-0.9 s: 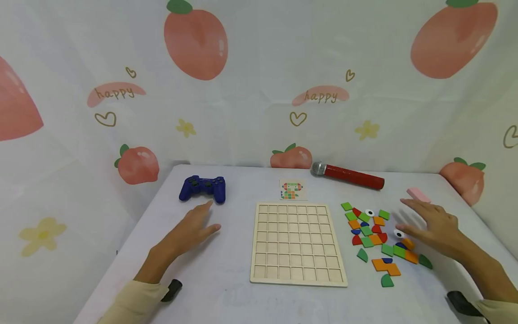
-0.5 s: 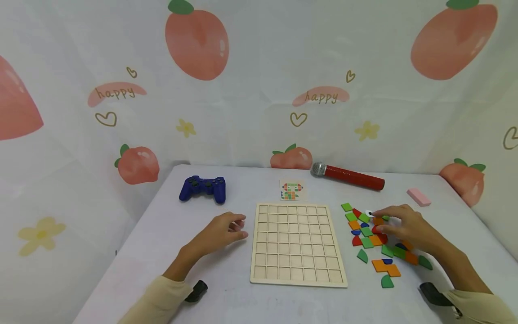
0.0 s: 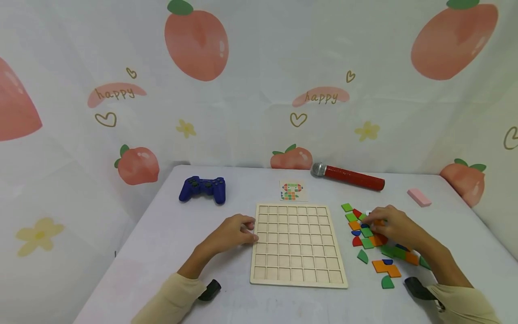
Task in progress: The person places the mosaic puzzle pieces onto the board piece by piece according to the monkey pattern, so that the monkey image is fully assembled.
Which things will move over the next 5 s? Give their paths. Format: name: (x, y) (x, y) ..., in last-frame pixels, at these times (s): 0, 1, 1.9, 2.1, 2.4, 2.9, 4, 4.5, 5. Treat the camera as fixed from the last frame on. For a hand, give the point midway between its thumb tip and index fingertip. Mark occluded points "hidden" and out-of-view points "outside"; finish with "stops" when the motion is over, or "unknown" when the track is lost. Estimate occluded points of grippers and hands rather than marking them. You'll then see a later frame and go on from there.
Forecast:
blue semicircle puzzle piece: (365, 226) (371, 227) (355, 226) (346, 225) (333, 227) (323, 227) stops
right hand: (365, 230) (368, 231) (352, 230) (342, 230) (328, 231) (319, 231) (337, 226) (366, 225) (380, 222)

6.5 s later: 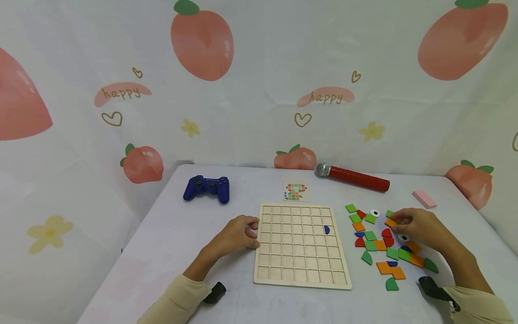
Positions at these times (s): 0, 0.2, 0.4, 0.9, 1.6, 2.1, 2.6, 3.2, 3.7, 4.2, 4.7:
orange square puzzle piece: (391, 223) (388, 222) (377, 220) (350, 224) (322, 228) stops
right hand: (392, 226) (387, 225) (376, 224) (347, 228) (319, 230) (315, 230) (316, 231) (347, 225) (375, 229) (390, 234) (388, 236)

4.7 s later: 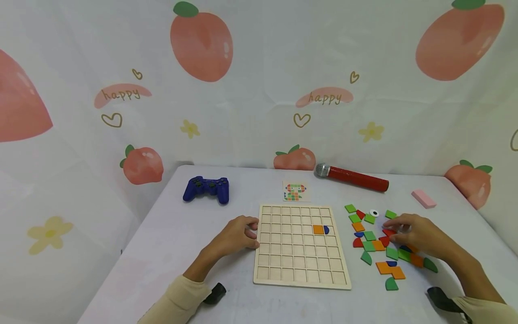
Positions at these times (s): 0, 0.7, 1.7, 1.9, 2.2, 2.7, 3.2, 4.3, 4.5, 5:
red quarter-circle puzzle piece: (388, 232) (392, 234) (339, 217) (329, 217) (320, 216) (316, 219) stops
right hand: (387, 236) (389, 237) (334, 220) (324, 220) (314, 220) (311, 221) (315, 220) (378, 236) (383, 239) (384, 239)

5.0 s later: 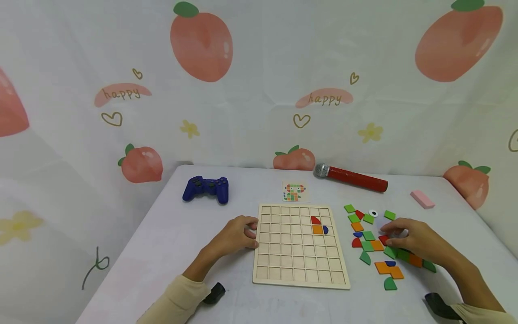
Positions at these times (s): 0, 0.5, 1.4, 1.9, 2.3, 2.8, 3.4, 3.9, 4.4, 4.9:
red quarter-circle puzzle piece: (384, 239) (384, 237) (383, 235) (359, 232) (333, 233) (319, 236) stops
right hand: (383, 239) (382, 238) (379, 238) (356, 237) (328, 238) (313, 240) (314, 242) (315, 241) (332, 235) (370, 237)

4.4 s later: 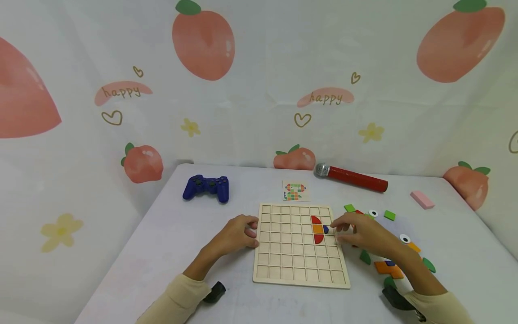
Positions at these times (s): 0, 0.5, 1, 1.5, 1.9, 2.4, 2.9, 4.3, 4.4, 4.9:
green square puzzle piece: (390, 253) (390, 253) (390, 251) (391, 248) (391, 247) (369, 240) (333, 237) (308, 238) stops
right hand: (333, 235) (370, 237) (389, 248) (390, 250) (390, 251) (366, 244) (330, 240) (305, 239) (307, 238) (337, 227)

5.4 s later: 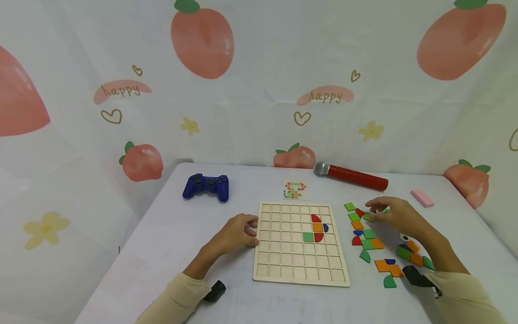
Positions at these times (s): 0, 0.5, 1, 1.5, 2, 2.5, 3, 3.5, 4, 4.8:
round white eye puzzle piece: (373, 211) (373, 211) (374, 212) (376, 212) (364, 215) (341, 219) (318, 225) (308, 227) stops
right hand: (366, 214) (374, 214) (374, 215) (375, 216) (362, 218) (338, 222) (314, 227) (306, 229) (303, 230) (335, 221)

